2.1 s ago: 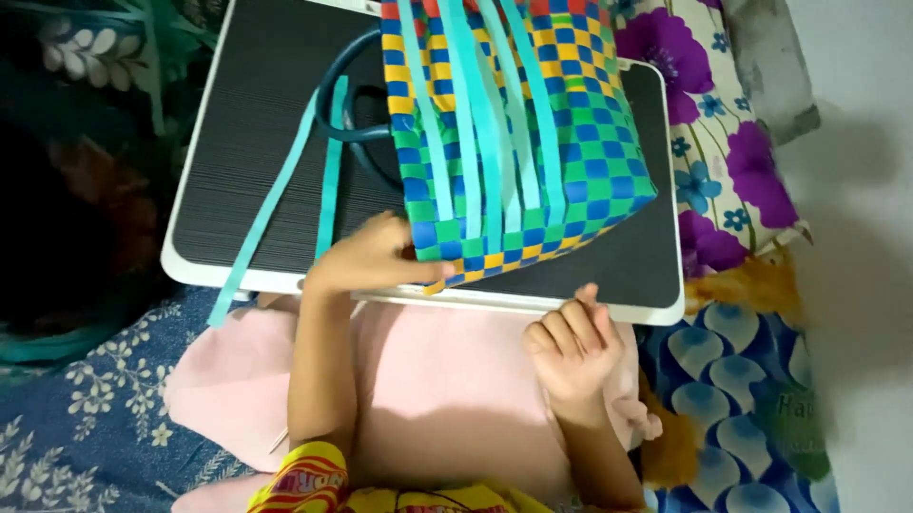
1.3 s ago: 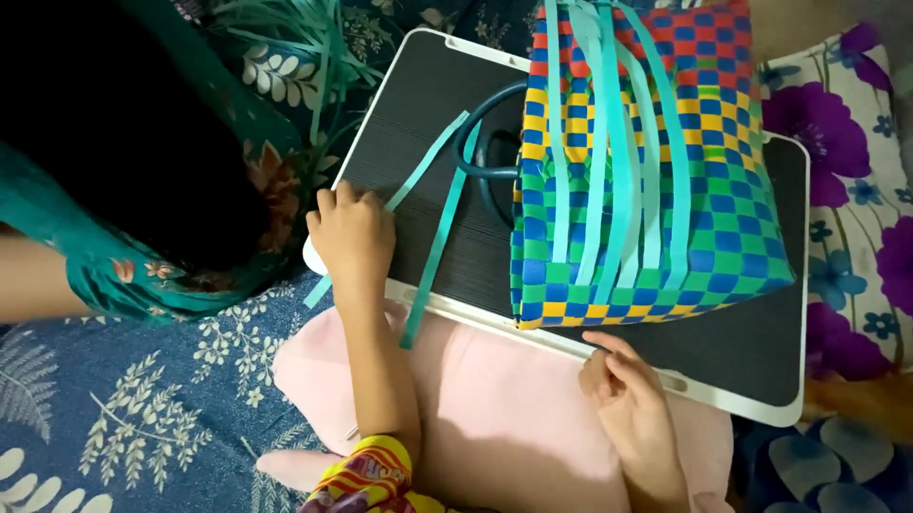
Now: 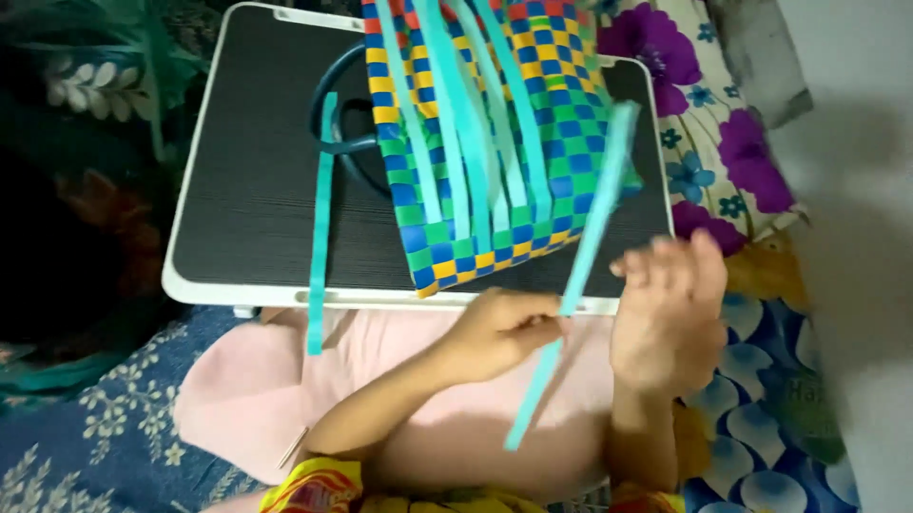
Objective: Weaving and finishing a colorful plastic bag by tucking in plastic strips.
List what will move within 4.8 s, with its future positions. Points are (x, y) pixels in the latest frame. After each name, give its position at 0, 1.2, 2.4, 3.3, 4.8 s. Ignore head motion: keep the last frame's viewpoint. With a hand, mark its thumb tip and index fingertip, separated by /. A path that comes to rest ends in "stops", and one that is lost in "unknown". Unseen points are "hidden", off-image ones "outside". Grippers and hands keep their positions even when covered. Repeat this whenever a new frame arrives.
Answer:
light turquoise plastic strip: (575, 285) (608, 350) (587, 351) (566, 350) (535, 344)
left hand: (564, 323)/(549, 342) (350, 186)/(362, 212) (472, 225)/(463, 204) (465, 234)/(475, 209) (439, 239)/(435, 214)
right hand: (702, 312)/(698, 238) (584, 235)/(580, 279) (584, 231)/(575, 261) (589, 232)/(582, 260) (558, 279)/(555, 287)

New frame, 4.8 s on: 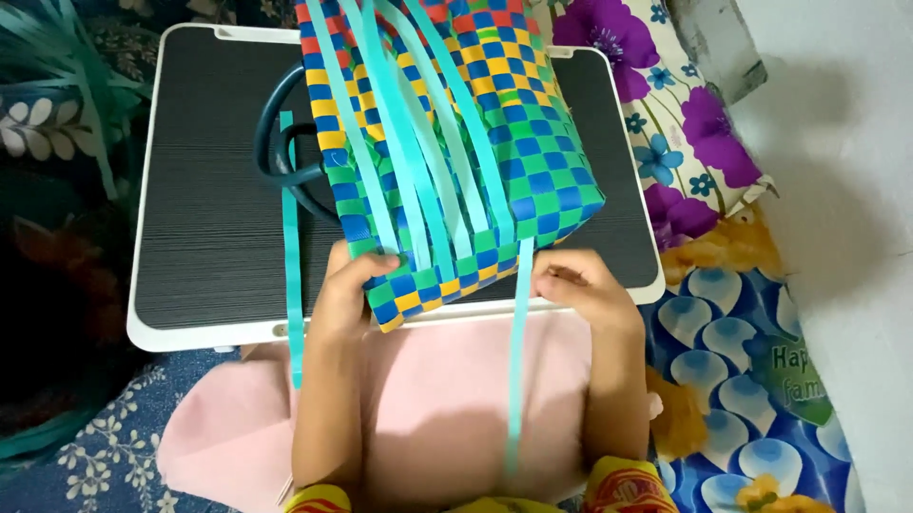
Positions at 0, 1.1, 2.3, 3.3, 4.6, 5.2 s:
colorful woven plastic bag: (442, 154) (441, 139) (418, 149) (423, 162) (429, 172) (421, 173)
light turquoise plastic strip: (516, 356) (544, 339) (534, 335) (505, 329) (515, 231) (515, 216)
left hand: (407, 262)/(401, 234) (407, 269)/(413, 241) (356, 282)/(358, 228) (350, 291)/(358, 235) (390, 283)/(385, 243) (388, 276)/(376, 244)
right hand: (534, 286)/(532, 293) (526, 258)/(545, 300) (513, 301)/(522, 328) (496, 325)/(515, 348) (515, 280)/(506, 307) (513, 304)/(515, 322)

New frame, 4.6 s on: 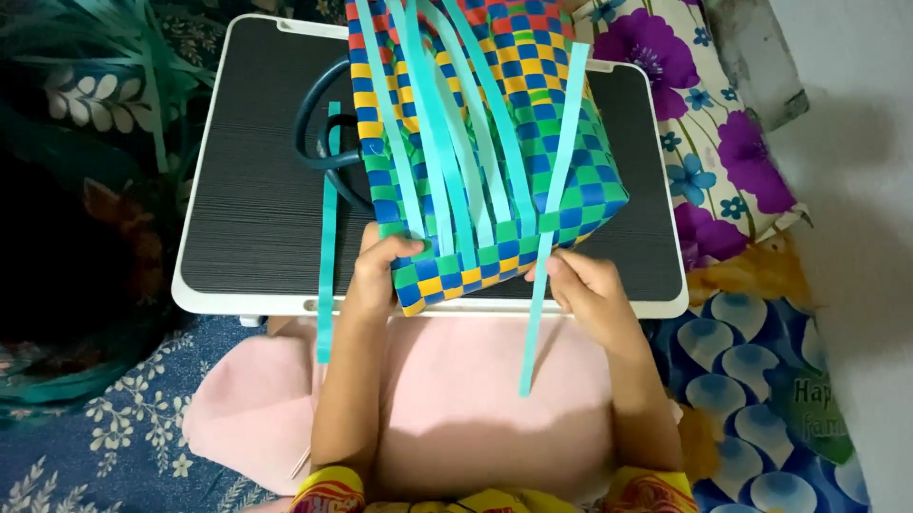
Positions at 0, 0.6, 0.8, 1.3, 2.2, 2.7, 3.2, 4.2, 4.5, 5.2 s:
colorful woven plastic bag: (478, 150) (471, 149) (471, 149) (468, 152) (455, 139) (459, 143) (457, 141) (466, 135) (466, 140) (472, 148)
light turquoise plastic strip: (551, 217) (550, 206) (549, 206) (534, 203) (529, 151) (538, 151) (526, 160) (526, 118) stops
left hand: (432, 249)/(428, 215) (432, 241)/(422, 214) (430, 240)/(420, 216) (421, 242)/(414, 214) (408, 241)/(409, 198) (421, 304)/(446, 266) (409, 299)/(418, 285) (408, 311)/(427, 293) (404, 311)/(419, 296) (411, 310)/(416, 298)
right hand: (547, 263)/(536, 289) (541, 290)/(540, 308) (545, 284)/(550, 316) (566, 278)/(572, 324) (514, 299)/(533, 316) (516, 281)/(520, 292) (541, 267)/(565, 307) (531, 250)/(522, 272) (525, 287)/(540, 308) (532, 267)/(523, 275)

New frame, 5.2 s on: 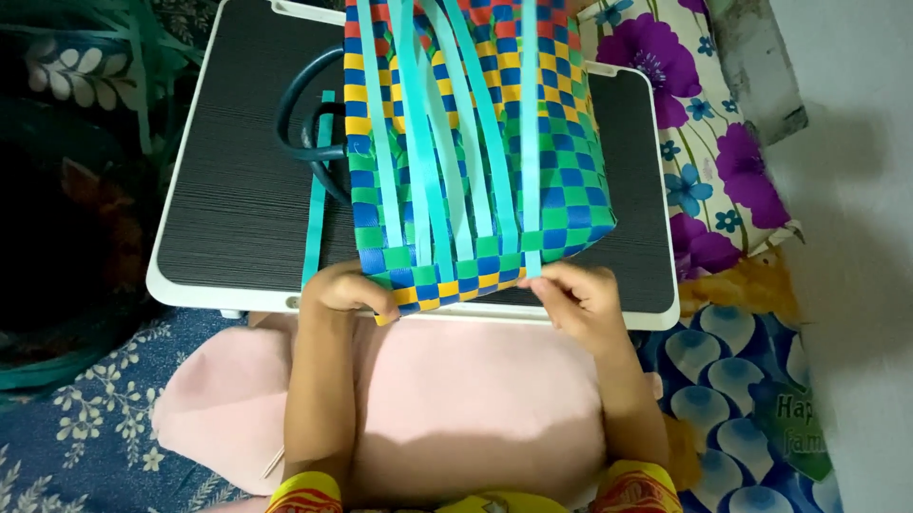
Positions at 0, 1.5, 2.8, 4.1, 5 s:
colorful woven plastic bag: (474, 151) (471, 161) stops
light turquoise plastic strip: (531, 121) (518, 129) (533, 140) (542, 125) (517, 99)
left hand: (402, 317)/(408, 304) (399, 317)/(412, 305) (401, 319)/(403, 312) (407, 324)/(390, 315) (408, 321)/(407, 315)
right hand: (530, 281)/(521, 288) (554, 285)/(532, 269) (552, 287)/(531, 273) (557, 293)/(532, 256) (558, 312)/(539, 252)

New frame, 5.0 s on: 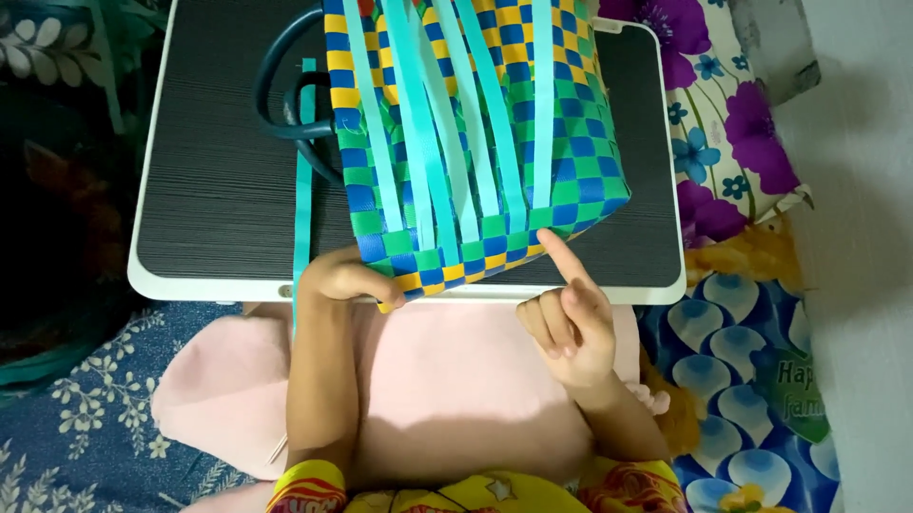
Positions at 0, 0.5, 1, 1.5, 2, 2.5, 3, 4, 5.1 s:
colorful woven plastic bag: (471, 137) (465, 124) (466, 115) (463, 121) (468, 124) (446, 105) stops
darker turquoise plastic strip: (302, 200) (302, 200) (302, 200) (302, 200) (302, 200) (302, 200) (306, 185) (577, 238) (901, 182)
left hand: (406, 303)/(404, 297) (401, 294)/(410, 280) (401, 292)/(417, 274) (411, 298)/(429, 280) (412, 301)/(435, 283) (404, 255)/(396, 252) (296, 201)/(286, 191) (532, 294)/(530, 320) (545, 338)/(532, 329)
right hand: (565, 292)/(543, 228) (571, 276)/(558, 228) (563, 298)/(545, 225) (585, 291)/(550, 213) (587, 289)/(545, 216) (563, 256)/(554, 253) (561, 250)/(551, 249) (611, 293)/(579, 251) (867, 200)/outside

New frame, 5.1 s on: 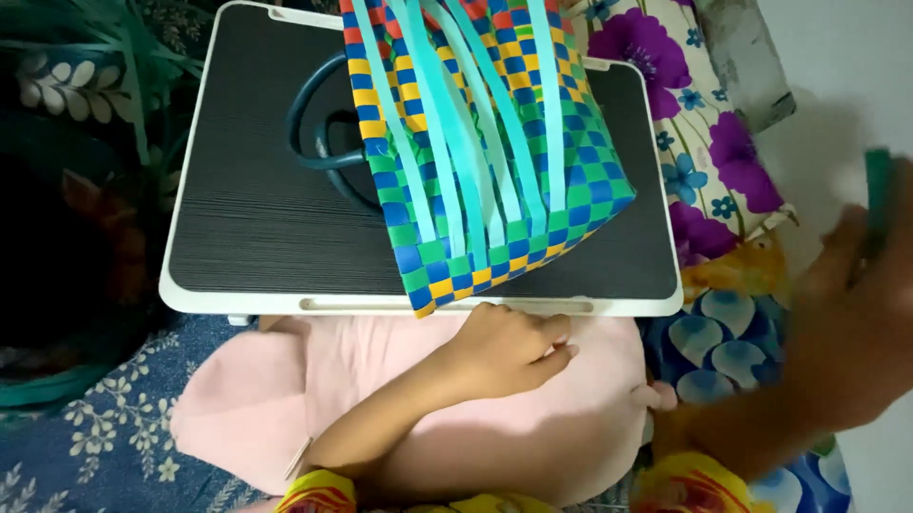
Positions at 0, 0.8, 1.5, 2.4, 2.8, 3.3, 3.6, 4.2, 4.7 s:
colorful woven plastic bag: (478, 147) (483, 162) (501, 148) (508, 169) (511, 163) (511, 173) (508, 173) (507, 178) (501, 148)
darker turquoise plastic strip: (876, 200) (595, 322) (547, 378) (542, 386) (532, 365) (513, 373) (525, 370) (493, 306) (474, 261)
left hand: (564, 349)/(550, 342) (401, 246)/(411, 315) (486, 255)/(491, 290) (488, 258)/(493, 302) (481, 260)/(481, 304) (498, 342)/(488, 334) (493, 347)/(490, 324) (489, 341)/(501, 323) (492, 337)/(509, 317)
right hand: (848, 215)/(892, 190) (590, 332)/(588, 345) (505, 321)/(502, 342) (501, 310)/(496, 350) (537, 358)/(521, 375) (507, 331)/(492, 341) (535, 387)/(522, 401) (511, 350)/(501, 349) (515, 358)/(518, 368)

